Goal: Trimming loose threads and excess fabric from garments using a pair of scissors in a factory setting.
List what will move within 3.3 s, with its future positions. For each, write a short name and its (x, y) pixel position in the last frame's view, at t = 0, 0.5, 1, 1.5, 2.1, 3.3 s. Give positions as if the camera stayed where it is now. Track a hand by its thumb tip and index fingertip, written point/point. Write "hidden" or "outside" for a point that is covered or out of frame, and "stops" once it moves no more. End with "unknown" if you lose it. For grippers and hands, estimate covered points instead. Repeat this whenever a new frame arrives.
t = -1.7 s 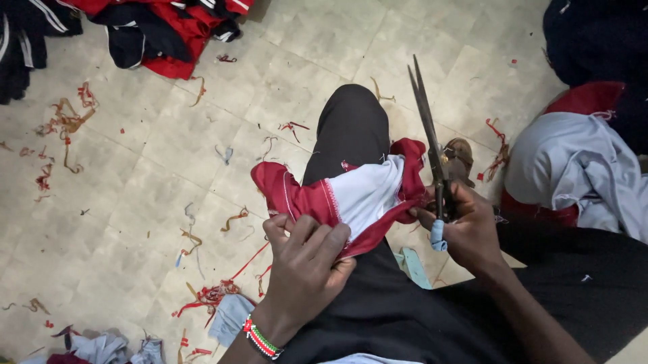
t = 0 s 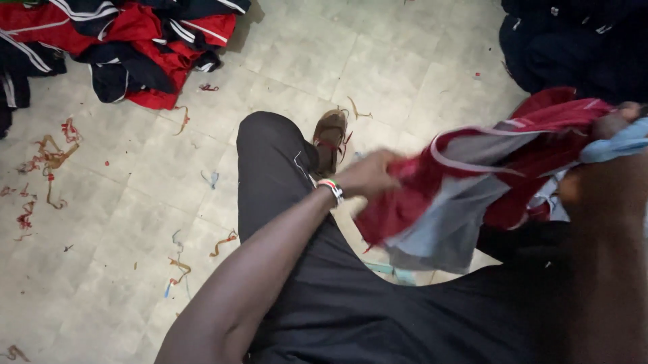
large metal scissors: (620, 121) (524, 113) (365, 151) (406, 179) (414, 192) (354, 142)
maroon and light grey garment: (481, 187) (336, 109) (293, 164) (270, 164) (274, 168) (284, 160)
left hand: (391, 185)/(400, 181) (184, 142)/(176, 143) (265, 195)/(281, 180) (258, 197)/(269, 202) (268, 212)/(272, 201) (309, 219)/(297, 194)
right hand: (584, 139)/(610, 110) (474, 158)/(500, 142) (371, 199)/(382, 184) (443, 206)/(445, 188) (455, 222)/(458, 200) (347, 188)/(368, 183)

